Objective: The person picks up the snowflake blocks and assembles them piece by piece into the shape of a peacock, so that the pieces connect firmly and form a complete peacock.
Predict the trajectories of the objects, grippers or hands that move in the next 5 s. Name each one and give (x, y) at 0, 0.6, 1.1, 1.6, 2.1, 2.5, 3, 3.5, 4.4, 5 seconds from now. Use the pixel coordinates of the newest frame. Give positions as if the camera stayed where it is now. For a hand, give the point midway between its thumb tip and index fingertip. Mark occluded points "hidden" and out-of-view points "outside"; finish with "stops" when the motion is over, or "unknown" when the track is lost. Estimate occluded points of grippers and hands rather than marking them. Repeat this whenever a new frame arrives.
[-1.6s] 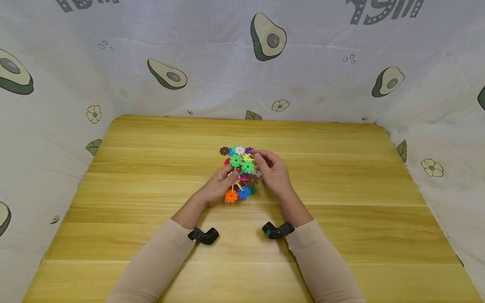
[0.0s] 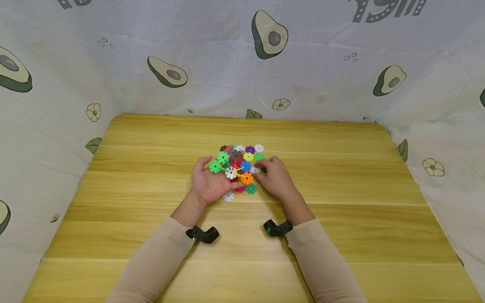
multicolored snowflake block assembly: (234, 168) (239, 174) (242, 179) (242, 181) (240, 176) (241, 176) (240, 175) (240, 176) (232, 167) (230, 165)
white snowflake block: (255, 169) (260, 154) (253, 160) (251, 163) (247, 160) (247, 158) (247, 157) (247, 158) (234, 147) (231, 144)
brown snowflake block: (264, 169) (264, 169) (264, 169) (264, 169) (264, 169) (264, 167) (256, 158) (253, 162) (241, 151) (238, 148)
left hand: (231, 151) (247, 162) (252, 170) (253, 171) (248, 165) (245, 166) (245, 165) (246, 166) (234, 158) (231, 156)
right hand: (263, 171) (269, 153) (266, 157) (262, 159) (275, 160) (274, 167) (269, 157) (265, 161) (257, 167) (245, 185)

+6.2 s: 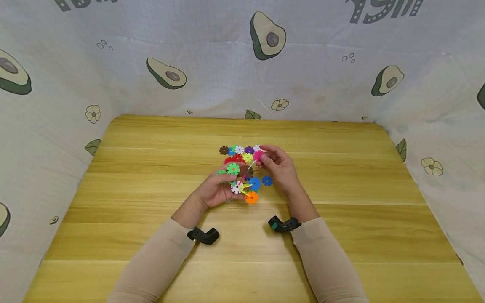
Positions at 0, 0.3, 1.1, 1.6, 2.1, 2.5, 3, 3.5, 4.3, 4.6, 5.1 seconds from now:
multicolored snowflake block assembly: (241, 182) (242, 186) (240, 188) (238, 189) (237, 178) (231, 164) (230, 162) (232, 165) stops
white snowflake block: (252, 165) (255, 170) (256, 174) (255, 176) (248, 159) (233, 145) (232, 142) (235, 144) (236, 145) (238, 146) (233, 144)
pink snowflake block: (258, 156) (253, 165) (250, 171) (248, 173) (239, 159) (225, 147) (224, 144) (227, 145) (228, 146) (229, 147) (232, 148)
dark blue snowflake block: hidden hidden hidden hidden hidden hidden (251, 166) (256, 156) (254, 158) (254, 160) (254, 163)
left hand: (249, 171) (251, 177) (250, 178) (248, 180) (243, 166) (237, 156) (238, 157) (240, 159) (242, 161) (243, 162) (245, 166)
right hand: (269, 153) (262, 160) (261, 165) (259, 168) (261, 156) (254, 174) (260, 164) (268, 155) (267, 157) stops

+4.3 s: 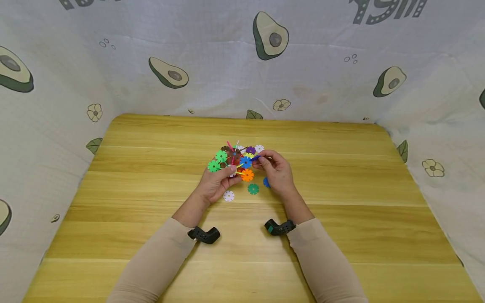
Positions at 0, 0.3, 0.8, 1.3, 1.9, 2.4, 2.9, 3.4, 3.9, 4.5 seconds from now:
multicolored snowflake block assembly: (233, 165) (234, 166) (235, 168) (229, 160) (222, 157) (226, 159) (228, 161) (230, 162) (228, 162) (231, 165)
white snowflake block: (238, 145) (239, 146) (235, 144) (230, 141) (220, 137) (228, 140) (232, 141) (236, 143) (232, 141) (239, 147)
brown snowflake block: hidden hidden hidden (237, 145) (228, 139) (234, 144) (239, 146) (242, 148) (238, 146) hidden
pink snowflake block: (230, 146) (231, 147) (233, 148) (223, 143) (213, 140) (220, 141) (224, 141) (228, 144) (225, 142) (230, 147)
dark blue snowflake block: (255, 158) (255, 160) (255, 163) (249, 155) (240, 145) (244, 152) (246, 154) (249, 156) (250, 159) (252, 163)
orange snowflake block: hidden hidden hidden hidden (241, 169) (251, 158) (250, 161) (249, 163) hidden hidden
red snowflake block: hidden hidden hidden hidden hidden hidden hidden hidden (247, 165) (264, 152)
left hand: (244, 161) (245, 162) (247, 166) (239, 159) (232, 154) (237, 155) (240, 157) (242, 157) (227, 148) (230, 150)
right hand: (268, 157) (267, 159) (266, 160) (256, 163) (248, 175) (261, 158) (257, 162) (257, 162) (253, 170) (275, 151)

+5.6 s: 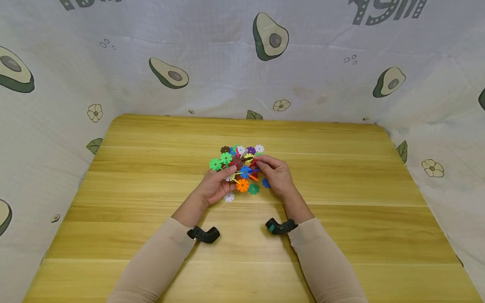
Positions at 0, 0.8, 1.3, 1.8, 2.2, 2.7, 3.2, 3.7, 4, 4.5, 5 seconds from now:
multicolored snowflake block assembly: (235, 170) (234, 169) (227, 162) (227, 160) (226, 162) (237, 176) (238, 179) (238, 181) (238, 183) (238, 179) (237, 178)
white snowflake block: hidden hidden (232, 143) (229, 141) (233, 145) (253, 169) (255, 179) (255, 183) (255, 184) (254, 179) (253, 177)
brown snowflake block: hidden hidden (237, 147) (236, 145) (239, 150) (252, 178) (252, 186) hidden hidden hidden hidden
pink snowflake block: hidden hidden (225, 143) (221, 142) (226, 143) (248, 164) (254, 171) (254, 176) (253, 177) (252, 172) (250, 170)
dark blue snowflake block: (255, 171) (254, 172) (247, 156) (246, 160) (245, 162) (247, 193) (246, 199) (244, 202) (242, 203) (244, 199) (244, 198)
orange snowflake block: (253, 178) (253, 179) (248, 163) (247, 166) (245, 167) (241, 195) (239, 201) (235, 202) (234, 203) (236, 200) (236, 199)
red snowflake block: (251, 161) (250, 163) (241, 151) (240, 150) (243, 161) (247, 176) (251, 192) (250, 195) (248, 196) (249, 192) (249, 189)
red snowflake block: (255, 175) (255, 175) (255, 175) (254, 171) (257, 162) (256, 157) (253, 159) (253, 163) (253, 164) (248, 159) (247, 157)
left hand: (246, 165) (245, 162) (237, 155) (236, 154) (236, 156) (248, 167) (251, 165) (252, 166) (252, 168) (250, 164) (249, 163)
right hand: (265, 160) (262, 162) (260, 169) (260, 173) (265, 163) (267, 158) (264, 160) (263, 161) (262, 163) (264, 160) (261, 164)

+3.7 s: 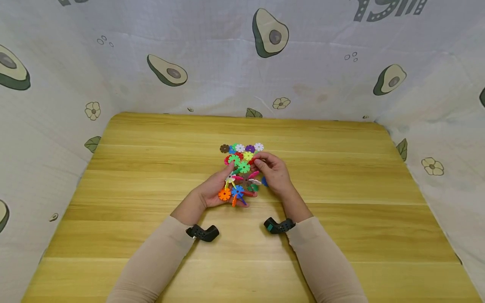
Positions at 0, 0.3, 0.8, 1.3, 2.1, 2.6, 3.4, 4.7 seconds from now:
red snowflake block: (253, 162) (252, 163) (248, 157) (246, 156) (244, 156) (245, 156) (247, 159) (250, 157)
yellow snowflake block: (248, 156) (248, 156) (248, 156) (250, 158) (251, 160) (250, 161) (250, 164) (253, 164)

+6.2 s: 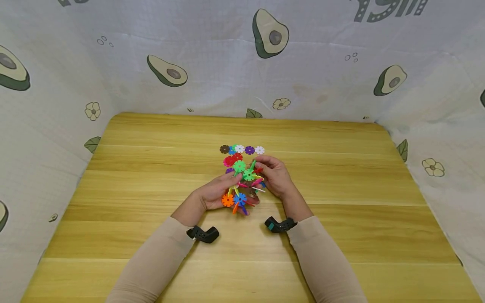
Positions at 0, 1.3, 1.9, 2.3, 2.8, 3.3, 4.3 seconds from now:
multicolored snowflake block assembly: (242, 186) (231, 164) (225, 160) (216, 155) stops
white snowflake block: (258, 189) hidden hidden hidden (225, 140) stops
pink snowflake block: (258, 182) (240, 149) (232, 145) (222, 138) stops
dark blue snowflake block: (244, 210) (247, 177) (243, 167) hidden hidden hidden hidden
orange snowflake block: (236, 209) (242, 182) (240, 173) (233, 166) stops
red snowflake block: (258, 171) (231, 142) (221, 138) (210, 134) stops
yellow snowflake block: (258, 178) hidden (227, 140) (216, 137) stops
light green snowflake block: (252, 166) (223, 143) (214, 140) (203, 138) stops
blue snowflake block: hidden (261, 181) (259, 176) (236, 177) (230, 176) (229, 176) (225, 179)
left hand: (257, 174) (238, 152) (230, 149) (224, 146) stops
right hand: (265, 162) (269, 178) (265, 177) (245, 180) (238, 182) (236, 181) (254, 188)

